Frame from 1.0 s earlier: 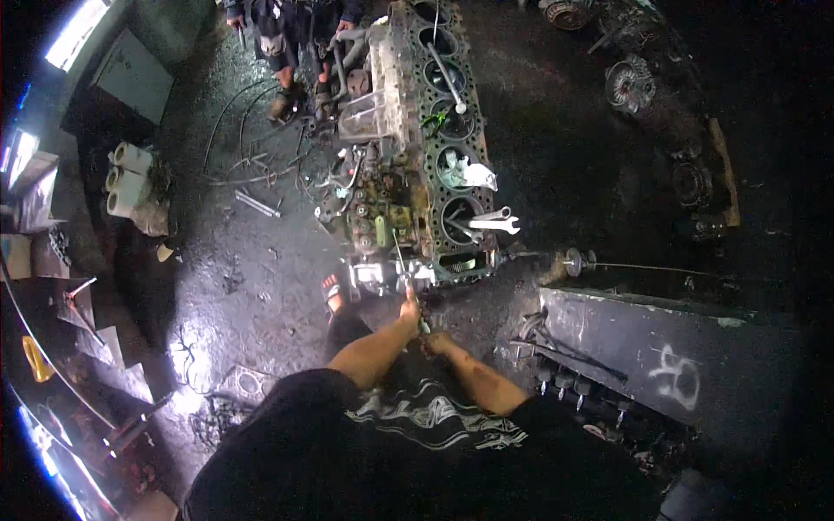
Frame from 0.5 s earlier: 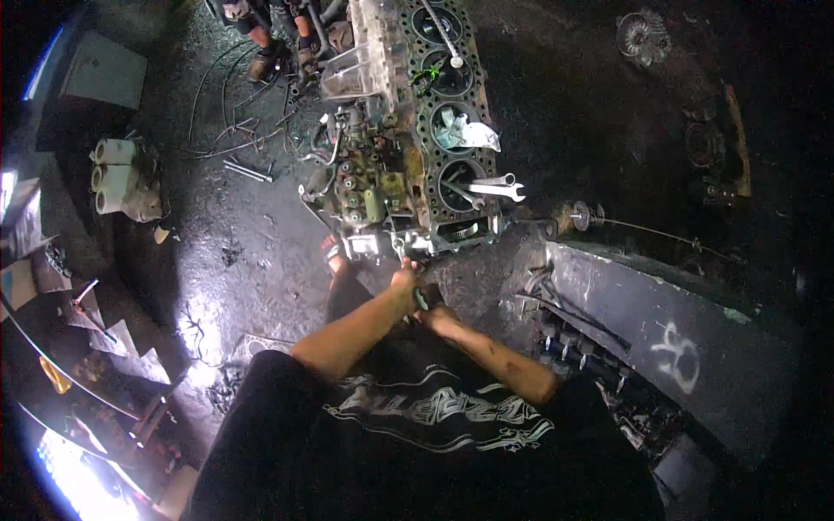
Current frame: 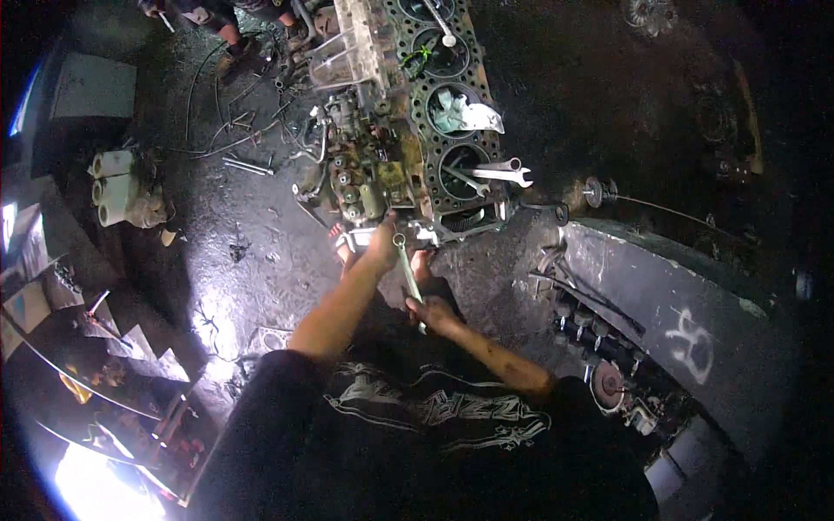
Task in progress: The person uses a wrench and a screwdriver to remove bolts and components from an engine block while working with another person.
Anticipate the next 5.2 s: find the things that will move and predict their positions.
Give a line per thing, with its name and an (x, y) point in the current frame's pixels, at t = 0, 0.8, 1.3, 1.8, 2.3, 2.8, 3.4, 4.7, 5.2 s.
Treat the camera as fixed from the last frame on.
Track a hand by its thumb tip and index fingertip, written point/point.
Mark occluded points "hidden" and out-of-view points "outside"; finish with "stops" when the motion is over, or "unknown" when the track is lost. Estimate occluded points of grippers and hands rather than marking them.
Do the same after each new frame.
silver combination wrench: (410, 280) (408, 272) (423, 292) (406, 288) (396, 282) (418, 290) (438, 302) (407, 273) (412, 273)
right hand: (403, 302)/(410, 313) (417, 287)/(417, 295) (428, 307)/(426, 301) (404, 291)/(399, 300) (398, 290)/(408, 260) (415, 300)/(409, 303) (439, 311)/(438, 314) (405, 283)/(418, 271) (411, 287)/(424, 293)

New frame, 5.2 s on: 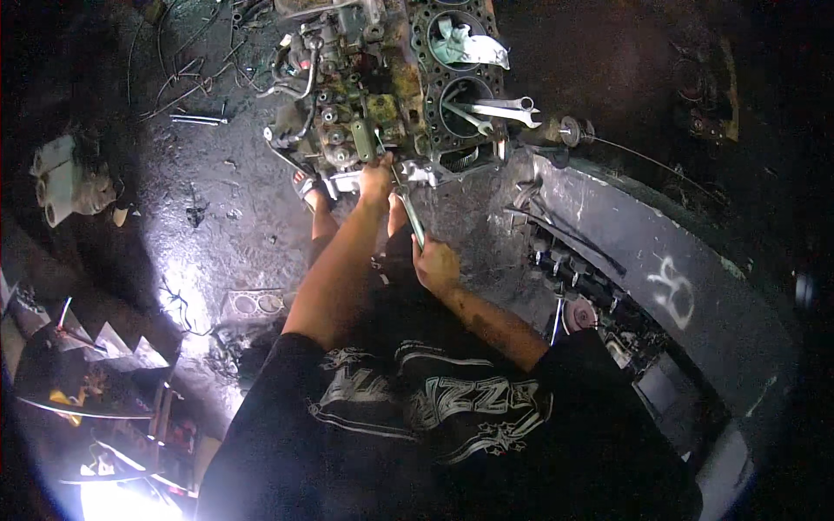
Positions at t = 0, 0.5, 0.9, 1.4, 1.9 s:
silver combination wrench: (414, 221) (412, 228) (398, 225) (384, 226) (399, 223)
long screwdriver: (382, 148) (387, 164) (379, 168) stops
left hand: (386, 153)/(392, 161) (404, 182)/(394, 184) (394, 186)/(383, 182) stops
right hand: (415, 237)/(428, 243) (409, 236)/(419, 241) (397, 238)/(406, 240) (378, 235)/(385, 239) (402, 234)/(409, 230)

